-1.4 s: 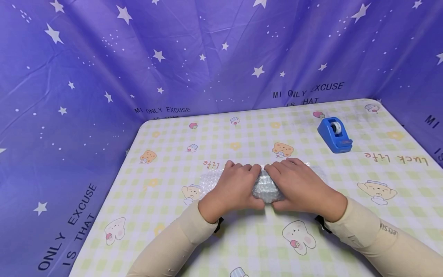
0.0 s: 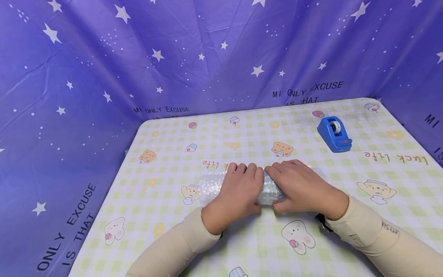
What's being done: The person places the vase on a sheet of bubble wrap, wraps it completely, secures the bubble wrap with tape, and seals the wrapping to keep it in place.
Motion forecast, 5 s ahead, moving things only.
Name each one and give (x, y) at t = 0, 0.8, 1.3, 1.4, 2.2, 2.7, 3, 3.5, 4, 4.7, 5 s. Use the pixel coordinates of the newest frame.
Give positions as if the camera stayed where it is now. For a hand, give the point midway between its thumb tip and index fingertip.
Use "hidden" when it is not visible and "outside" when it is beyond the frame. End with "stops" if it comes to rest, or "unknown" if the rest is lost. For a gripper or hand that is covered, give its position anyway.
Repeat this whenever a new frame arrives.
right hand: (277, 191) (275, 186) stops

